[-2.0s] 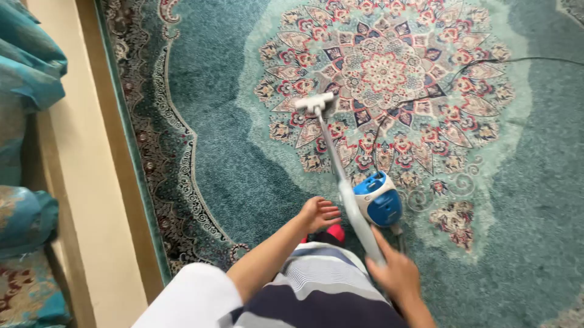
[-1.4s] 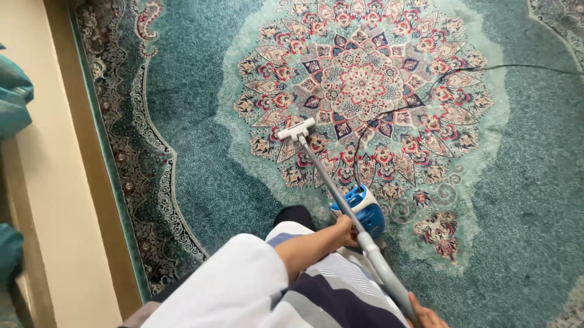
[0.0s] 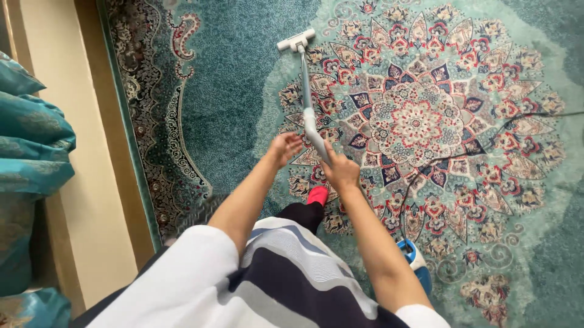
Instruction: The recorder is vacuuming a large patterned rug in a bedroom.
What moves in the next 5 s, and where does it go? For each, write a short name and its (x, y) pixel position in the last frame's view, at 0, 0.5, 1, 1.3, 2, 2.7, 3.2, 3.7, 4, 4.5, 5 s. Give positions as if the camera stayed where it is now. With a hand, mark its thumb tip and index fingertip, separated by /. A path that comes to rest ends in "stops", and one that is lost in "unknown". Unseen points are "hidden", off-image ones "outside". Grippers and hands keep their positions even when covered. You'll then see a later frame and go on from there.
grey vacuum wand with white floor head and hose: (308, 108) (352, 233) (364, 270) (367, 267) (349, 170) (254, 92) (317, 157) (382, 177) (430, 170) (459, 105) outside
blue and white vacuum canister: (415, 266) (415, 266) (415, 266) (415, 266) (415, 266) (415, 266) (432, 232) (520, 213) stops
left hand: (294, 132)/(297, 135) (368, 238)/(365, 244) (385, 283)/(378, 286) (380, 275)/(376, 278) (351, 176)/(346, 179) (253, 98)/(254, 101) (328, 170)/(326, 169) (394, 187)/(390, 189) (432, 185)/(428, 185) (458, 124)/(452, 126) (517, 12)/(512, 24)
right hand: (321, 163)/(326, 140) outside outside outside (375, 262)/(385, 229) (325, 200)/(315, 206) outside (414, 269)/(420, 253) (406, 230)/(425, 209) (433, 150)/(439, 141) (512, 37)/(519, 30)

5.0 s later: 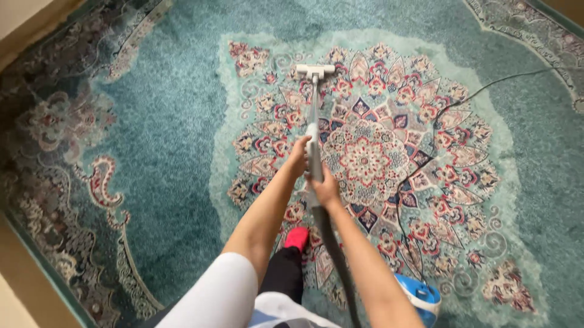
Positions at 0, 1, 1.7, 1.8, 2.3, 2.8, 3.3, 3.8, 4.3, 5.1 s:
grey vacuum wand with white floor head and hose: (313, 130) (339, 232) outside (339, 326) (374, 203) (380, 114) (384, 110) (391, 246) outside (337, 271)
left hand: (311, 140)/(314, 146) (325, 223)/(333, 235) outside (351, 318)/(348, 314) (334, 225)/(313, 210) (283, 211)/(282, 208) (282, 230)/(285, 229) (343, 239)/(345, 241) outside (341, 261)/(343, 264)
right hand: (308, 176)/(313, 164) (345, 299)/(364, 264) outside outside (367, 246)/(387, 226) (378, 142)/(394, 119) (374, 143)/(388, 119) (381, 308)/(402, 280) outside outside

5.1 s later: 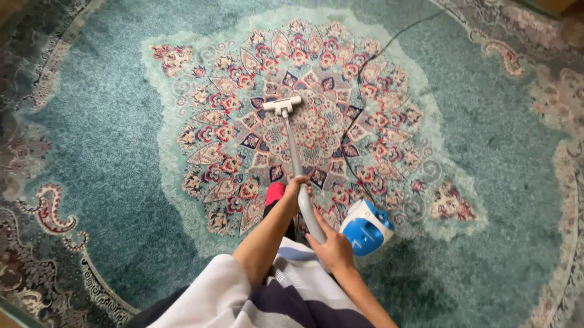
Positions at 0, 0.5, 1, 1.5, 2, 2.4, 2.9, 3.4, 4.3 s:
grey vacuum wand with white floor head and hose: (298, 176) (277, 14) (287, 31) (317, 176) (332, 260) (288, 236) (217, 201) (176, 162) (190, 145)
left hand: (306, 177)/(309, 181) (231, 167)/(234, 169) (250, 198)/(253, 201) (281, 175)/(285, 178) (347, 239)/(343, 240) (299, 223)/(300, 224) (225, 187)/(234, 187) (209, 199)/(217, 197) (207, 224)/(214, 218)
right hand: (307, 236)/(315, 207) (278, 46)/(286, 24) (290, 68)/(300, 47) (333, 237)/(341, 202) outside outside/(347, 297) (267, 248)/(254, 221) (216, 205)/(205, 182) (235, 179)/(220, 155)

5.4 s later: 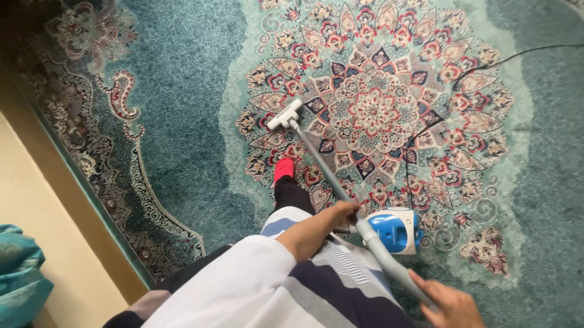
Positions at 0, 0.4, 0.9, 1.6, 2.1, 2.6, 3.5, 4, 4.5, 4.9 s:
grey vacuum wand with white floor head and hose: (351, 208) (318, 176) (228, 126) (239, 186) (282, 245) (233, 167) (207, 188) (277, 299) (244, 246) (167, 150)
left hand: (362, 203)/(360, 206) (329, 169)/(327, 173) (230, 131)/(231, 131) (241, 173)/(243, 180) (296, 237)/(290, 242) (245, 162)/(237, 167) (218, 190)/(214, 195) (285, 275)/(283, 278) (252, 220)/(251, 223) (175, 144)/(180, 152)
right hand: (424, 302)/(410, 269) (381, 245)/(364, 214) (262, 175)/(243, 149) (275, 257)/(258, 225) outside/(313, 312) (263, 241)/(248, 204) (232, 274)/(218, 234) outside outside/(282, 303) (177, 220)/(169, 187)

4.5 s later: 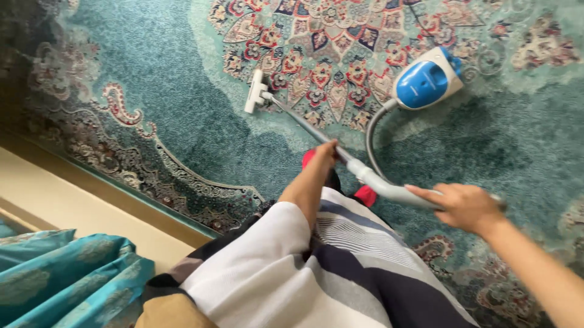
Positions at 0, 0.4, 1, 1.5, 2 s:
grey vacuum wand with white floor head and hose: (342, 155) (239, 89) (316, 175) (412, 204) (367, 192)
left hand: (339, 135)/(339, 138) (243, 87)/(249, 94) (324, 162)/(323, 169) (408, 188)/(406, 191) (366, 171)/(363, 175)
right hand: (437, 212)/(405, 185) (274, 143)/(256, 114) (382, 268)/(358, 221) (554, 289)/(521, 248) (465, 271)/(444, 232)

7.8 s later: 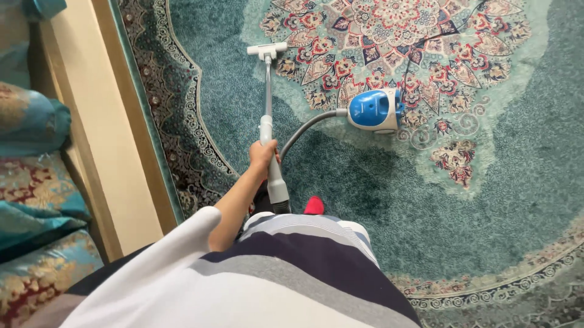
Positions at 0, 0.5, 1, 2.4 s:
grey vacuum wand with white floor head and hose: (266, 126) (288, 135) (307, 118) (322, 102)
left hand: (275, 142)/(273, 146) (298, 155)/(295, 158) (320, 129)/(318, 135) (319, 112)/(329, 119)

